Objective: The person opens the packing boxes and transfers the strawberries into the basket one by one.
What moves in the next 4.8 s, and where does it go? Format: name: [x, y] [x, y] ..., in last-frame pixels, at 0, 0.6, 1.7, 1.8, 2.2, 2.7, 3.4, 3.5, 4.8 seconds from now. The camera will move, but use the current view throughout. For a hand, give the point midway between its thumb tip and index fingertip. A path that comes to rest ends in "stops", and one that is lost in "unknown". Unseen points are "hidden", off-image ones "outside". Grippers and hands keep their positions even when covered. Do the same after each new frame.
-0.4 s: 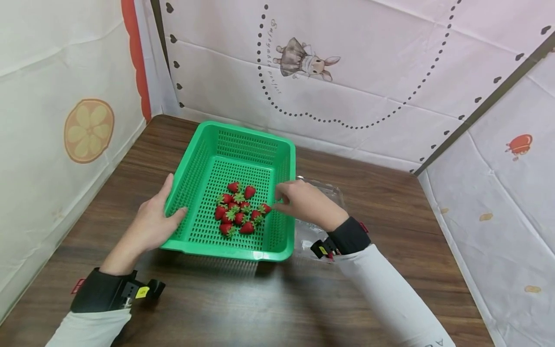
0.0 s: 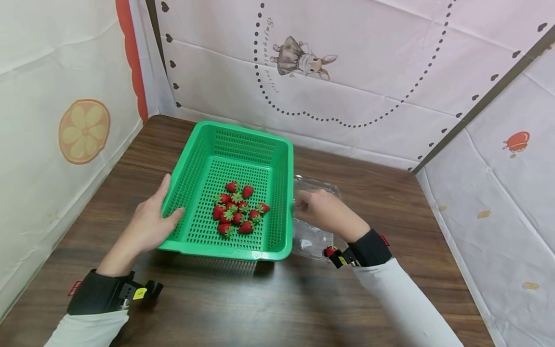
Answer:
red strawberry: [330, 252] [330, 252] [330, 251] [329, 251] [327, 246] [328, 231] [322, 216] [320, 214] [290, 199]
right hand: [285, 213] [311, 234] [318, 248] [318, 248] [315, 244] [315, 235] [310, 216] [308, 213] [282, 199]

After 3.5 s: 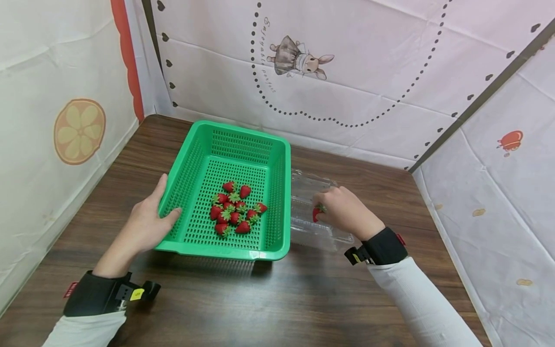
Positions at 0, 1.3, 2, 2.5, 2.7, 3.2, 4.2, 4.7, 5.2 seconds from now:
red strawberry: [317, 213] [287, 199] [266, 198] [259, 200] [257, 200] [251, 199] stops
right hand: [305, 213] [280, 199] [259, 197] [250, 197] [248, 196] [241, 193] [242, 196] [239, 197] [245, 202]

